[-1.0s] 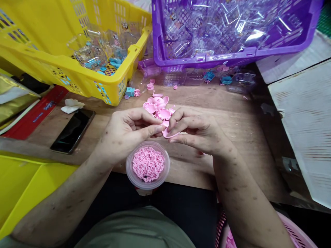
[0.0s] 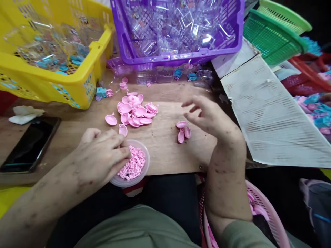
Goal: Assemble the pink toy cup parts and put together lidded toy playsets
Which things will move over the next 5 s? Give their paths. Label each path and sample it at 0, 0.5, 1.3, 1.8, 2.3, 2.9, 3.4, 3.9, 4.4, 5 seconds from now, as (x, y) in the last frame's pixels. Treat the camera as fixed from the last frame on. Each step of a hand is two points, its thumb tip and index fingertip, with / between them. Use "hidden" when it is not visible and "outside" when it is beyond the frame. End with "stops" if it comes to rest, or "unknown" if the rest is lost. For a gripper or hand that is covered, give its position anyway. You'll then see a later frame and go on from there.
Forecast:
pink oval toy cup part: (182, 125) (176, 116) (132, 138) (133, 138) (134, 139) (135, 139) (131, 131) (127, 136) stops
pink oval toy cup part: (187, 132) (187, 132) hidden hidden hidden hidden hidden (186, 132) (153, 136) (139, 144)
left hand: (127, 156)/(127, 160) (127, 162)/(130, 159) (120, 134)/(115, 129) (121, 137)/(123, 132) (118, 137)/(123, 133) (119, 138)/(125, 135) (122, 129)/(123, 126) (127, 150)/(130, 147) (124, 160)/(131, 154) (120, 151)/(130, 147)
right hand: (180, 115)/(177, 110) (171, 119)/(173, 116) (129, 149)/(129, 144) (126, 149)/(129, 143) (127, 151)/(132, 145) (126, 148)/(129, 144) (129, 139)/(128, 124) (184, 135)/(184, 135) (145, 147)/(152, 141) (135, 157)/(139, 151)

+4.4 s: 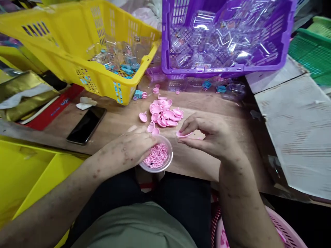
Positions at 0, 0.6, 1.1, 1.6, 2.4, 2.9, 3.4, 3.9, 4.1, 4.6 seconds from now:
pink oval toy cup part: (184, 134) (170, 137) (168, 140) (167, 140) (168, 142) (166, 143) (170, 146) (173, 149) stops
pink oval toy cup part: hidden hidden hidden hidden hidden hidden hidden (197, 143) (202, 138) (205, 139)
left hand: (153, 150)/(158, 147) (153, 141)/(162, 139) (152, 144)/(157, 143) (155, 139)/(159, 138) (158, 139)/(166, 135) (160, 139)/(165, 142) (152, 150)/(153, 146) (152, 151)/(152, 154) (154, 146)/(155, 147) (155, 147)/(165, 147)
right hand: (177, 141)/(183, 138) (166, 149)/(170, 144) (163, 150)/(169, 147) (163, 149)/(166, 146) (164, 150)/(167, 147) (163, 148)/(165, 146) (167, 130)/(168, 111) (198, 143)/(194, 141) (204, 138)/(197, 134) (204, 135)/(201, 131)

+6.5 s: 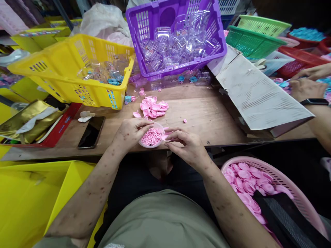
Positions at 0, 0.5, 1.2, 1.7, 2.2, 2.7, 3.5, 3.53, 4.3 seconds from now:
pink oval toy cup part: (165, 137) (160, 135) (155, 130) (158, 135) (156, 152) (157, 155) (162, 147) (162, 146) (164, 154)
left hand: (152, 126)/(155, 125) (156, 127)/(154, 127) (156, 122)/(152, 125) (152, 135)/(150, 129) (153, 143)/(153, 149) (158, 147)/(156, 152) (157, 140)/(164, 140) (156, 139)/(164, 137) (161, 160)/(165, 144)
right hand: (165, 143)/(165, 142) (160, 141)/(160, 142) (156, 138)/(155, 139) (159, 142)/(158, 143) (159, 159)/(155, 160) (159, 162)/(156, 162) (160, 153)/(161, 153) (161, 152)/(161, 153) (164, 159)/(166, 157)

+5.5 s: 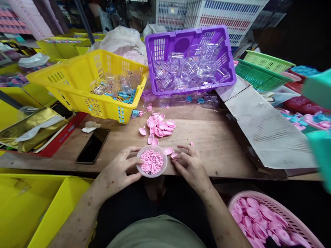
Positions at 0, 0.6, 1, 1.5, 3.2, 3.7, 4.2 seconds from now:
clear round tub of small pink parts: (152, 161) (123, 149) (126, 143) (129, 149) (125, 149) stops
pile of pink oval toy cup parts: (160, 125) (157, 128) (152, 122) (155, 116) outside hidden hidden
left hand: (139, 169)/(144, 164) (126, 159)/(119, 137) (144, 138)/(143, 129) (140, 139)/(143, 135) (155, 150)/(160, 151) (157, 133)/(159, 128) (169, 141)/(151, 120)
right hand: (174, 160)/(173, 160) (151, 152)/(159, 125) (149, 137)/(149, 119) (151, 125)/(153, 115) (250, 174)/(238, 175) unknown

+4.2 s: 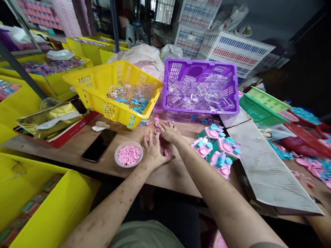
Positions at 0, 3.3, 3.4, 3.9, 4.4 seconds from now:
clear round tub of small pink parts: (129, 155) (77, 142) (77, 141) (73, 142) (73, 142)
teal and pink toy playset: (202, 147) (202, 147) (202, 147) (192, 156) (161, 152)
left hand: (169, 155)/(156, 131) (92, 144)/(78, 135) (91, 144)/(77, 135) (120, 169)/(121, 163) (159, 167)/(157, 138)

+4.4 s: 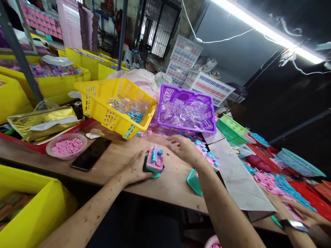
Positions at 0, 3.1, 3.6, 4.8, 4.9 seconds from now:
teal and pink toy playset: (154, 162) (151, 170) (153, 169) stops
clear plastic playset lid: hidden (151, 150) (154, 162) stops
left hand: (153, 177)/(151, 149) (157, 185)/(156, 158) (155, 182)/(154, 155) stops
right hand: (167, 145)/(164, 139) (148, 161)/(149, 136) (146, 162)/(149, 148) (150, 162)/(146, 151) (149, 162)/(144, 151)

